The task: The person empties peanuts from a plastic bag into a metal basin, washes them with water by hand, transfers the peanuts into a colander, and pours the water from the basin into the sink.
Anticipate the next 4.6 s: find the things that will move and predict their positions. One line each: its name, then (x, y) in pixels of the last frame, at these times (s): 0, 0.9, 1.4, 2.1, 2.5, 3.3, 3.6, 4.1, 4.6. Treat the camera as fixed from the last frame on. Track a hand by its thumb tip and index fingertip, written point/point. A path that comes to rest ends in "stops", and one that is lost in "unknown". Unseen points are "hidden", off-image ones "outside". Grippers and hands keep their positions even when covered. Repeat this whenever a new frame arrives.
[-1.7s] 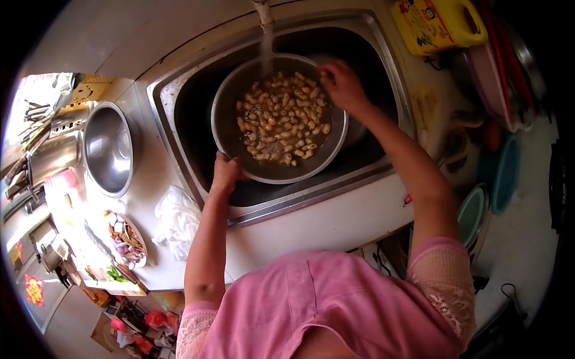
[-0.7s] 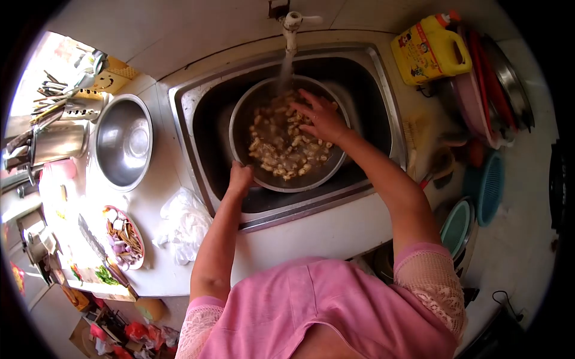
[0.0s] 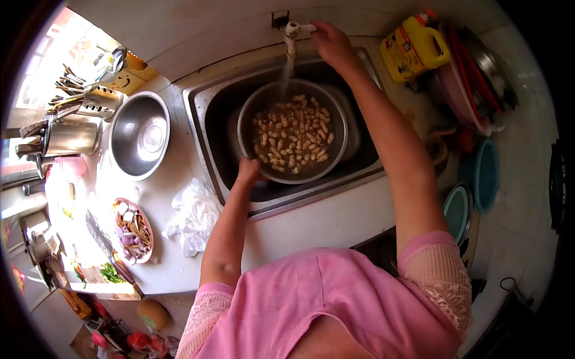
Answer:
large metal basin: (292, 131) (268, 141) (217, 203) (273, 149) (293, 133) stops
teal plastic colander with handle: (456, 214) (456, 214) (456, 214) (456, 214) (456, 214) (473, 221) (318, 143) (210, 123) (225, 116)
peanuts in shells: (293, 134) (281, 131) (227, 202) (281, 146) (302, 132) (311, 154) (303, 144) (292, 132) (291, 137)
white faucet handle: (305, 28) (292, 28) (292, 28) (292, 28) (292, 28) (292, 28) (292, 28) hidden hidden
left hand: (259, 161)/(263, 156) (216, 177)/(215, 171) (166, 248)/(161, 241) (219, 185)/(220, 180) (249, 153)/(247, 148) (251, 188)/(242, 171) (309, 215)/(317, 197) (204, 172)/(196, 168) (218, 160)/(202, 148)
right hand: (314, 33)/(313, 22) (332, 118)/(329, 113) (283, 180)/(281, 170) (337, 123)/(333, 118) (350, 131)/(351, 125) (429, 244)/(427, 240) (321, 246)/(317, 238) (310, 115)/(314, 102) (272, 171)/(264, 151)

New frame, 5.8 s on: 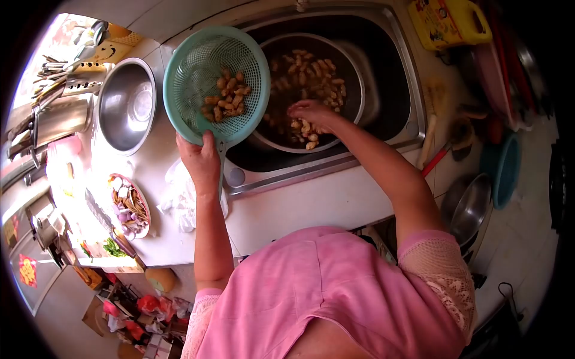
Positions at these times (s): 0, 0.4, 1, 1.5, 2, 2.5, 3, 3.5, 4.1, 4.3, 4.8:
teal plastic colander with handle: (217, 87) (224, 92) (214, 92) (220, 97) (217, 95) (232, 97) (215, 94) (232, 94) (215, 94) (219, 95) (212, 93)
peanuts in shells: (226, 96) (242, 98) (233, 97) (235, 100) (234, 96) (248, 101) (233, 97) (247, 100) (232, 96) (234, 97) (228, 95)
left hand: (205, 131)/(194, 121) (211, 135)/(203, 124) (201, 136)/(193, 126) (204, 139)/(198, 129) (201, 139)/(196, 130) (212, 137)/(206, 125) (197, 139)/(193, 130) (213, 134)/(206, 122) (198, 140)/(193, 129) (203, 140)/(196, 129) (196, 144)/(189, 132)
right hand: (286, 120)/(287, 115) (317, 58)/(322, 56) (282, 124)/(282, 109) (282, 43)/(286, 42) (288, 134)/(282, 125) (283, 50)/(277, 52) (279, 132)/(275, 117) (272, 56)/(266, 62) (262, 120)/(258, 112) (296, 114)/(293, 107) (303, 61)/(304, 46)

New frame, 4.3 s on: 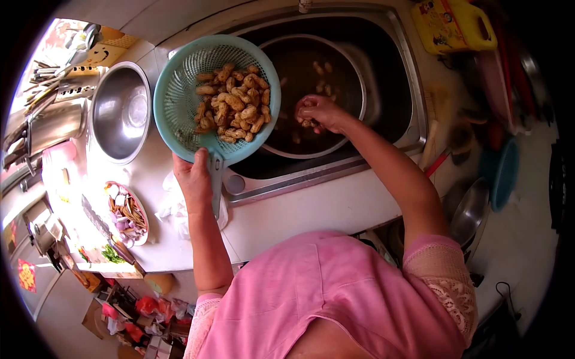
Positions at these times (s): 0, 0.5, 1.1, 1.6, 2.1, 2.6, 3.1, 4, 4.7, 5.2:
teal plastic colander with handle: (217, 101) (210, 100) (213, 103) (216, 105) (208, 102) (203, 101) (202, 98) (202, 98) (206, 100) (199, 109)
peanuts in shells: (233, 103) (227, 101) (230, 105) (231, 107) (224, 103) (223, 100) (221, 97) (218, 97) (222, 100) (217, 108)
left hand: (201, 149)/(194, 137) (195, 153)/(187, 141) (195, 154)/(189, 144) (198, 153)/(193, 142) (192, 152)/(186, 142) (191, 152)/(182, 141) (188, 149)/(181, 139) (185, 152)/(178, 142) (192, 149)/(186, 140) (185, 164)/(178, 153)
right hand: (297, 119)/(294, 112) (303, 63)/(304, 48) (301, 138)/(299, 129) (310, 60)/(312, 56) (281, 123)/(277, 116) (295, 77)/(296, 76) (273, 120)/(272, 117) (272, 125)/(268, 118) (290, 48)/(287, 47) (323, 132)/(321, 130)

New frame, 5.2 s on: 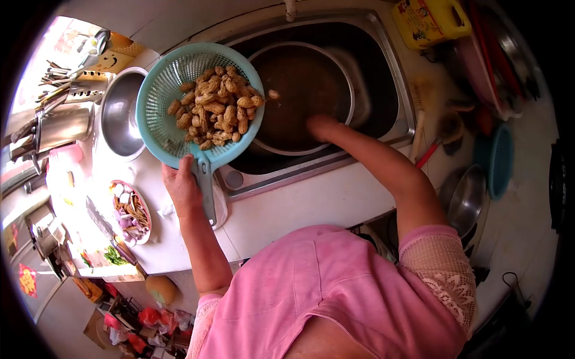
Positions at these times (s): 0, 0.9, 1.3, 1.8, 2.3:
large metal basin: (297, 98) (297, 98) (297, 98) (331, 90) (397, 56)
teal plastic colander with handle: (200, 107) (192, 111) (203, 113) (189, 122) (199, 121)
peanuts in shells: (217, 106) (209, 110) (218, 114) (206, 120) (217, 121)
left hand: (187, 155)/(181, 147) (181, 161)/(175, 152) (188, 163)/(182, 152) (178, 175)/(172, 165) (185, 174)/(178, 162)
right hand: (316, 131)/(315, 130) (298, 131)/(297, 127) (342, 81)/(355, 73) (380, 75)/(381, 81) (452, 42)/(451, 36)

